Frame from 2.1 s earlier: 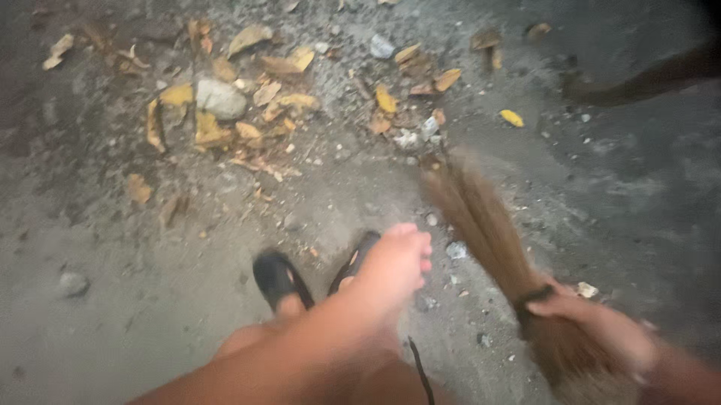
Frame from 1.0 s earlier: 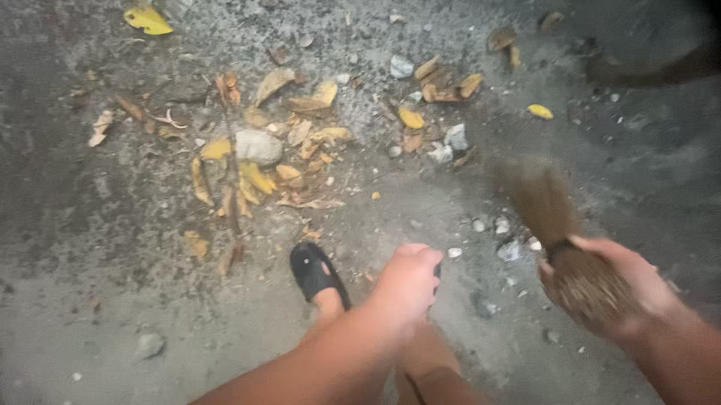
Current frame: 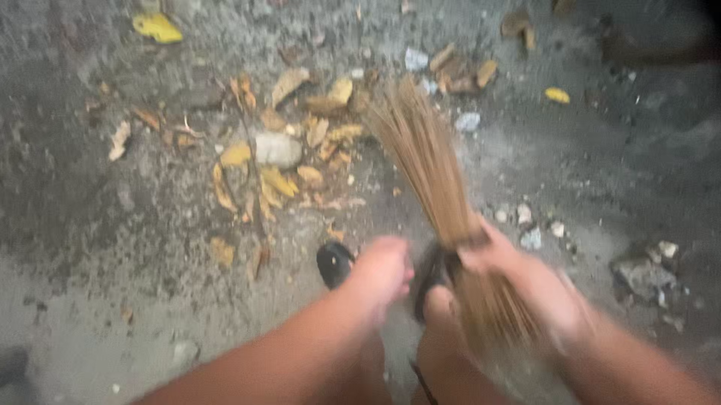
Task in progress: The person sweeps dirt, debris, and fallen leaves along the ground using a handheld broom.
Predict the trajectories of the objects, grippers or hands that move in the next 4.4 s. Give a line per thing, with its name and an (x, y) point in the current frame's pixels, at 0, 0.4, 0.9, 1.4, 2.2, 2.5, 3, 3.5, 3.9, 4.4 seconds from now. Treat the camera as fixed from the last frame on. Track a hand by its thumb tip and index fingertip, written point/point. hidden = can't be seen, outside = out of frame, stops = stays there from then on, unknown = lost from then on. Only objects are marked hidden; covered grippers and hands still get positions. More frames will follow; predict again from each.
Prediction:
brown stick broom: (451, 214) (408, 233) (501, 200) (619, 193) (667, 152) (563, 90) (634, 26) outside outside outside
left hand: (402, 244)/(411, 247) (386, 239)/(390, 239) (384, 236)/(385, 236) (431, 196)/(431, 204) (501, 168)/(504, 179) (539, 131)/(537, 144) (480, 109)/(480, 123) (452, 41)/(449, 59) (417, 16)/(416, 29) outside
right hand: (463, 252)/(455, 209) (429, 273)/(420, 245) (509, 236)/(514, 218) (616, 227)/(601, 216) (659, 152)/(657, 171) (559, 94)/(548, 121) (621, 24)/(622, 44) outside outside outside

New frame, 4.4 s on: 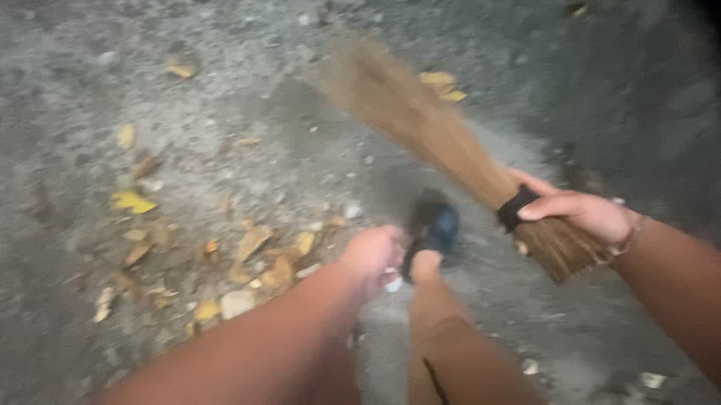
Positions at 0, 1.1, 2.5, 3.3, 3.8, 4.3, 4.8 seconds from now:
brown stick broom: (467, 166) outside outside outside outside outside outside
left hand: (396, 235)/(397, 239) (505, 120)/(499, 129) outside outside outside outside outside
right hand: (530, 216)/(495, 184) (630, 108)/(632, 106) outside outside outside outside outside

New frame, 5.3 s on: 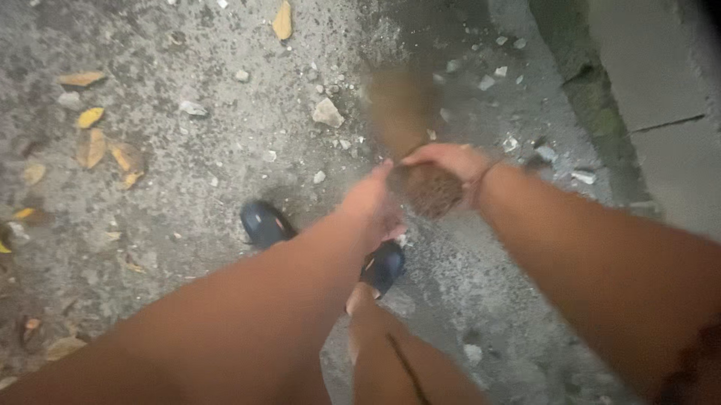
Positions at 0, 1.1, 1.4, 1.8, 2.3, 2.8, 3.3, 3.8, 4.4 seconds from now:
brown stick broom: (415, 146) outside outside (208, 162) (179, 9) (246, 122) (185, 254) (93, 246) (148, 366)
left hand: (390, 169)/(392, 187) (154, 95)/(178, 109) (162, 79)/(189, 96) (211, 124)/(250, 140) outside (221, 63)/(255, 72) (180, 222)/(210, 235) (99, 238)/(127, 219) (107, 337)/(126, 319)
right hand: (410, 162)/(411, 164) outside outside (251, 133)/(270, 158) (226, 12)/(240, 55) (270, 81)/(289, 113) (216, 238)/(233, 268) (133, 245)/(148, 267) (139, 335)/(164, 348)

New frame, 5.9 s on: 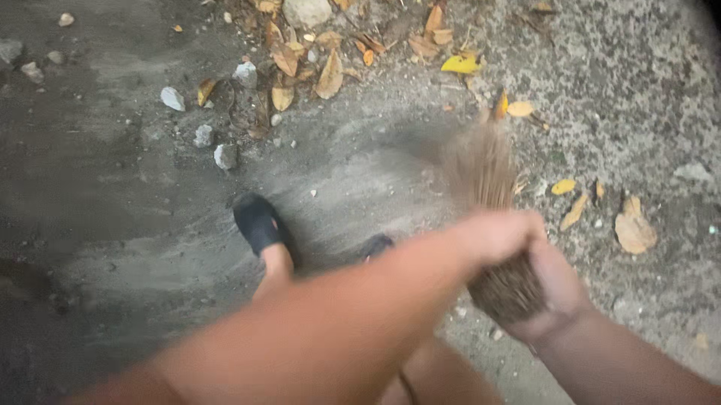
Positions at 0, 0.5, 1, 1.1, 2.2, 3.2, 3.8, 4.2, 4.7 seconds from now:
brown stick broom: (493, 214) (201, 175) (225, 125) (136, 115) (322, 22) (390, 40) outside outside outside
pile of fallen leaves: (349, 45) (279, 8) outside outside outside outside outside outside outside
left hand: (537, 232)/(532, 251) (243, 179)/(231, 189) (207, 154)/(234, 141) (151, 144)/(160, 134) outside/(367, 29) (436, 44)/(364, 70) (452, 6)/(438, 19) outside/(436, 1) outside
right hand: (503, 226)/(464, 226) (219, 185)/(182, 197) (231, 159)/(209, 165) (144, 144)/(104, 160) outside (424, 55)/(388, 76) (432, 18)/(409, 24) outside outside

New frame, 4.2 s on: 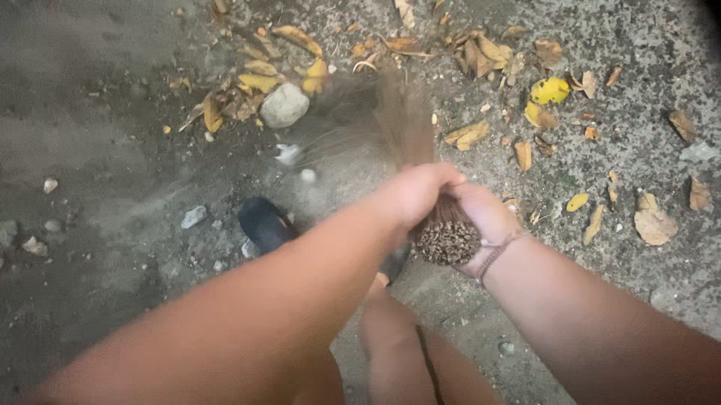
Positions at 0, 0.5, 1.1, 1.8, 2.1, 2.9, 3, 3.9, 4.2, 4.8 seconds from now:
brown stick broom: (426, 169) (155, 167) (194, 75) outside outside (313, 51) (317, 92) (225, 61) outside outside
pile of fallen leaves: (451, 79) (321, 24) outside outside (471, 8) (471, 8) (471, 8) (471, 8) outside outside
left hand: (452, 179)/(458, 193) (170, 170)/(173, 177) (177, 93)/(223, 88) outside outside (367, 24)/(331, 55) (356, 64)/(354, 100) (233, 24)/(261, 65) (205, 20)/(239, 45) outside/(177, 0)
right hand: (433, 181)/(405, 187) (182, 186)/(157, 200) (210, 117)/(203, 107) outside/(306, 22) outside/(371, 5) (346, 67)/(319, 100) (345, 96)/(330, 112) (247, 49)/(234, 76) (207, 7)/(190, 26) outside

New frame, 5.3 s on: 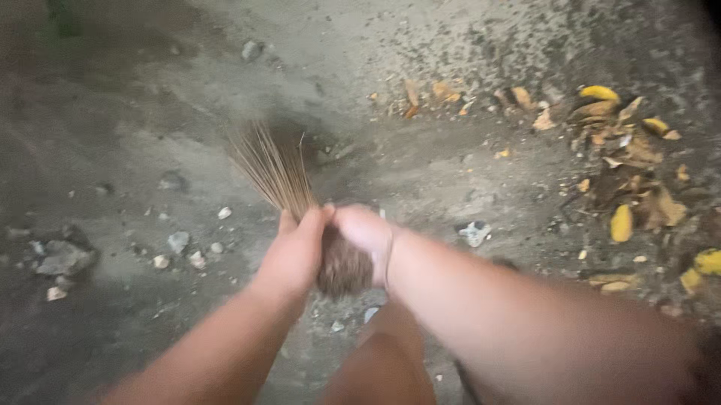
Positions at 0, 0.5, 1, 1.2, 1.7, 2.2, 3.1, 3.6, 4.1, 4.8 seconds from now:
brown stick broom: (306, 208) (500, 165) (585, 157) (716, 159) (645, 199) outside (544, 2) (555, 1) outside outside
pile of fallen leaves: (625, 169) (625, 169) outside outside outside outside outside stops
left hand: (325, 207)/(313, 207) (493, 179)/(494, 194) (646, 159)/(631, 176) outside outside/(668, 222) outside outside/(540, 14) outside/(562, 33) outside outside
right hand: (307, 209)/(282, 226) (481, 177)/(462, 174) (611, 166)/(583, 155) (717, 175)/(672, 163) (651, 209)/(612, 212) outside/(692, 152) (554, 55)/(529, 60) (561, 29)/(527, 36) outside outside

